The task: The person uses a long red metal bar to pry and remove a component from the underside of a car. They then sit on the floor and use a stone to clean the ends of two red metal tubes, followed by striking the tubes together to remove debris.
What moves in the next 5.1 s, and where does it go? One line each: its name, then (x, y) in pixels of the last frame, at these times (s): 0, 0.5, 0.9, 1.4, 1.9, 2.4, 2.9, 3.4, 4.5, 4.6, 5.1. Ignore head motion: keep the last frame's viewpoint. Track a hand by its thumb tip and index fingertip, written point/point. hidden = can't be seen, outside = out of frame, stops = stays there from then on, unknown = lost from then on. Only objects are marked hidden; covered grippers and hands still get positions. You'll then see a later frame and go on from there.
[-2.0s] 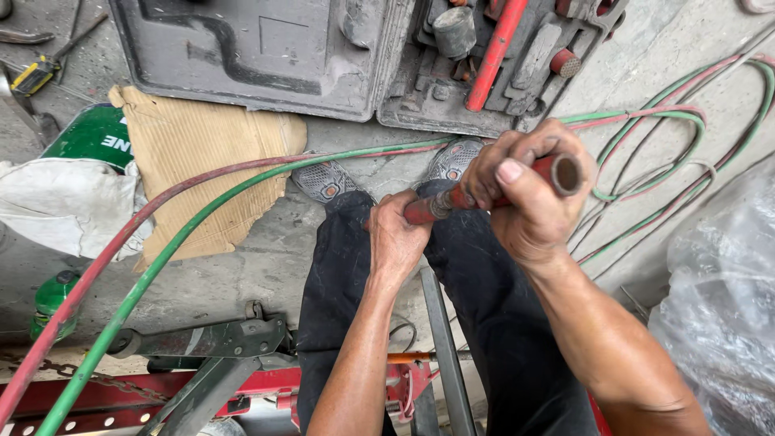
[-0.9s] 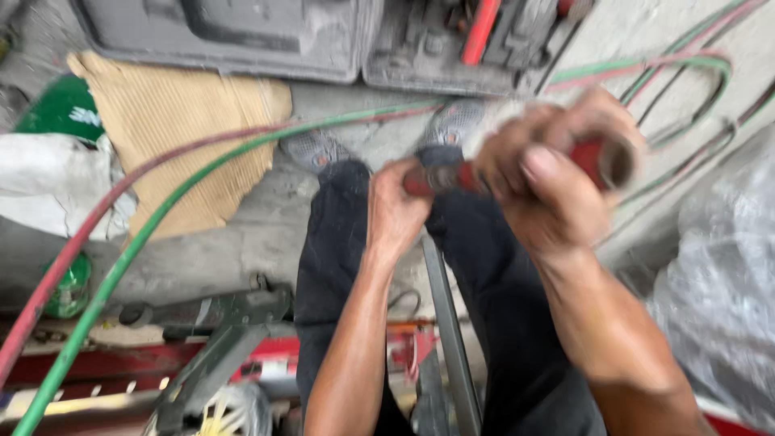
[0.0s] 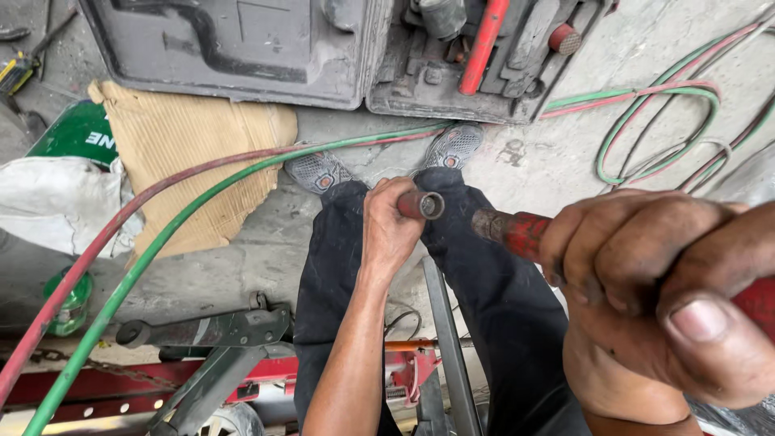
long red metal tube: (413, 205) (423, 208) (415, 203) (411, 201) (383, 195) (361, 183) (365, 191) (365, 188) (363, 190) (364, 190) (351, 191)
short red metal tube: (630, 266) (519, 238) (546, 242) (606, 234) (479, 237) (435, 241) (421, 244) (418, 243) (420, 234) (425, 224) (440, 195)
left hand: (425, 205)/(416, 202) (439, 201)/(425, 203) (419, 201)/(414, 196) (424, 199)/(417, 195) (422, 188)/(407, 193) (354, 167)/(360, 159) (352, 157)/(361, 148) (359, 160)/(366, 152) (354, 166)/(362, 160) (356, 166)/(362, 160) (328, 163)/(346, 160)
right hand: (687, 315)/(678, 304) (511, 254)/(531, 258) (550, 250)/(574, 255) (623, 224)/(648, 225) (474, 209)/(475, 205) (412, 249)/(408, 238) (394, 251)/(385, 235) (392, 245)/(384, 233) (390, 226)/(391, 226) (399, 213)/(400, 215) (460, 174)/(441, 180)

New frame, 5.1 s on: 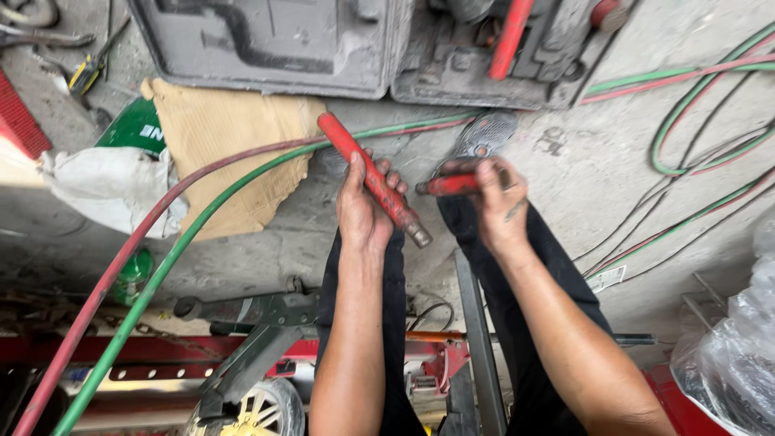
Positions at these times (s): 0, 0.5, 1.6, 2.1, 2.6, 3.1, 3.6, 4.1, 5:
long red metal tube: (373, 179) (373, 186) (371, 185) (358, 159) (398, 174) (396, 189) (391, 199) (380, 220) (353, 153)
short red metal tube: (463, 184) (462, 200) (442, 232) (453, 207) (471, 194) (465, 190) (398, 120) (429, 105) (429, 105)
left hand: (351, 152)/(369, 148) (345, 146)/(373, 143) (346, 149)/(367, 156) (355, 148)/(359, 142) (415, 180)/(405, 165) (389, 154)/(404, 159) (376, 166)/(397, 169) (354, 194)/(390, 197) (331, 215)/(339, 208)
right hand: (483, 163)/(464, 169) (507, 154)/(477, 172) (404, 253)/(423, 229) (429, 205)/(429, 196) (446, 172)/(449, 168) (451, 171)/(460, 151) (423, 256)/(384, 220) (385, 281)/(372, 275) (349, 175)/(342, 162)

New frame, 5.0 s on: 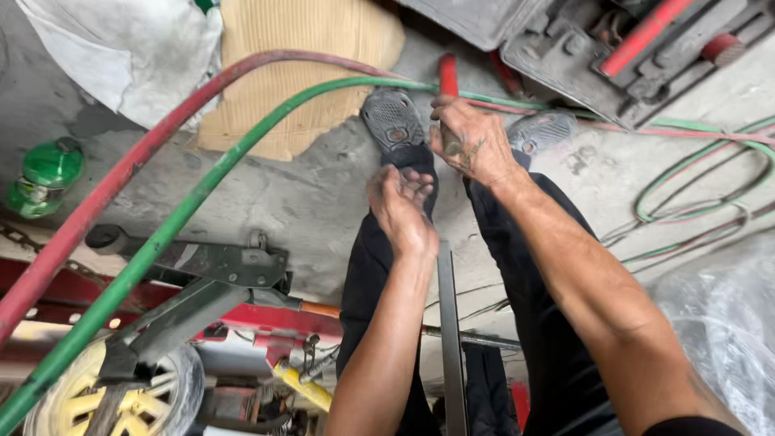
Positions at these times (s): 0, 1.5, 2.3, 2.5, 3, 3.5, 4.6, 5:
long red metal tube: (449, 99) (454, 93) (508, 179) (505, 188) (476, 200) (514, 174) (458, 160) (457, 167)
short red metal tube: (507, 75) (507, 75) (507, 75) (507, 75) (507, 75) (507, 75) (504, 101) (505, 125)
left hand: (390, 165)/(395, 160) (392, 170)/(385, 159) (532, 190)/(524, 180) (550, 192)/(542, 185) (454, 134)/(478, 160) (485, 138)/(474, 130) (458, 147)/(460, 150) (467, 156)/(460, 155)
right hand: (432, 123)/(433, 105) (428, 146)/(430, 115) (508, 264)/(513, 221) (488, 240)/(491, 219) (474, 247)/(484, 235) (502, 211)/(498, 205) (500, 53)/(533, 35) (526, 120)/(518, 135)

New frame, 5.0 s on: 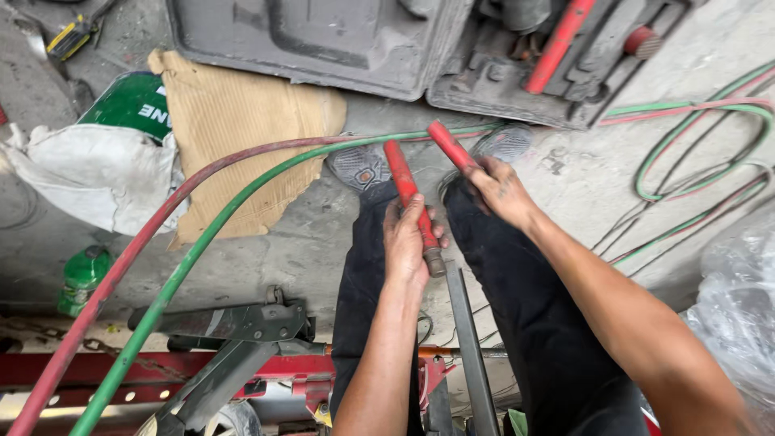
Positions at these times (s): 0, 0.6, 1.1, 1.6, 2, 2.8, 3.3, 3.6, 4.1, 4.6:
long red metal tube: (414, 207) (443, 203) (439, 200) (445, 191) (431, 177) (443, 185) (452, 193) (445, 189) (456, 184) (460, 170)
short red metal tube: (459, 154) (576, 121) (503, 143) (471, 149) (488, 156) (498, 151) (546, 140) (555, 128) (501, 139) (553, 118)
left hand: (418, 197)/(416, 196) (460, 203)/(450, 197) (463, 208)/(442, 178) (464, 215)/(448, 199) (456, 218)/(434, 190) (468, 212)/(450, 196) (474, 209)/(465, 205) (473, 207)/(459, 204) (483, 212)/(461, 196) (463, 212)/(446, 191)
right hand: (461, 156)/(461, 168) (549, 146)/(561, 147) (516, 138)/(501, 173) (485, 186)/(502, 166) (498, 184)/(513, 167) (514, 175)/(527, 169) (535, 145)/(543, 148) (539, 143)/(553, 152) (506, 161)/(519, 152) (548, 149)/(558, 143)

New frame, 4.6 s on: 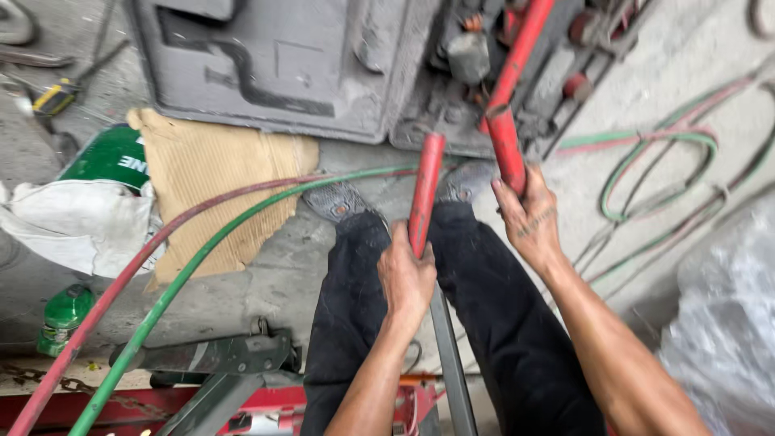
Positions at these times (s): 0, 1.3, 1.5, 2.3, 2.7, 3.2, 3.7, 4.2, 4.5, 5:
long red metal tube: (423, 206) (414, 219) (412, 217) (435, 230) (429, 221) (428, 230) (412, 223) (415, 221) stops
short red metal tube: (507, 154) (476, 172) (524, 167) (492, 199) (550, 171) (461, 182) (505, 149) (455, 181) (448, 190) (524, 172)
left hand: (428, 245)/(410, 226) (415, 224)/(428, 231) (431, 237)/(425, 238) (449, 264)/(442, 249) (448, 252)/(439, 246) (442, 251)/(438, 246) (441, 243)/(428, 236) (431, 240)/(421, 239) (437, 245)/(411, 231) (426, 248)/(401, 230)
right hand: (500, 186)/(510, 179) (476, 200)/(486, 192) (501, 183)/(506, 185) (480, 230)/(471, 222) (518, 206)/(517, 200) (473, 193)/(487, 186) (477, 184)/(489, 179) (465, 203)/(479, 189) (456, 208)/(473, 194) (500, 196)/(507, 200)

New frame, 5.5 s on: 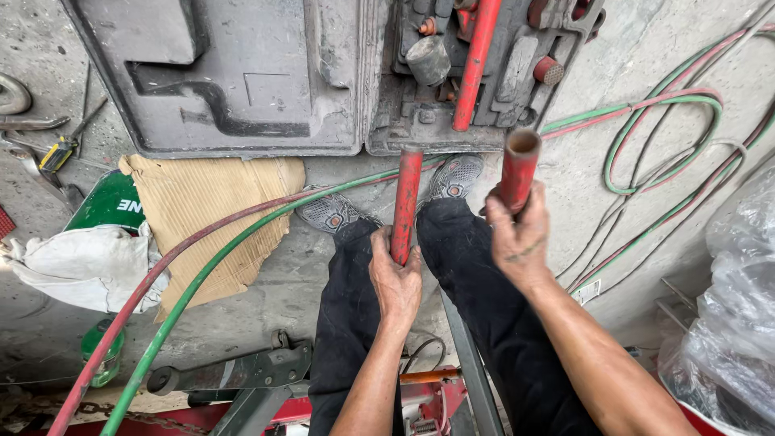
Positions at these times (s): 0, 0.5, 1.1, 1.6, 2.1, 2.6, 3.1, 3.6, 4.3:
long red metal tube: (404, 213) (402, 228) (393, 231) (401, 236) (411, 234) (432, 216) (438, 219) (435, 226) (400, 220)
short red metal tube: (517, 177) (456, 166) (459, 156) (440, 176) (440, 178) (492, 130) (483, 128) stops
left hand: (415, 249)/(395, 230) (424, 245)/(416, 231) (414, 235)/(412, 239) (423, 245)/(418, 238) (435, 251)/(428, 237) (427, 262)/(417, 238) (422, 259)/(415, 234) (414, 251)/(408, 228) (420, 227)/(420, 226)
right hand: (482, 200)/(493, 189) (456, 189)/(467, 181) (444, 183)/(457, 173) (442, 199)/(454, 194) (442, 198)/(458, 186) (484, 136)/(500, 121) (481, 182)/(475, 168) (482, 209)/(479, 197) (430, 245)/(421, 228)

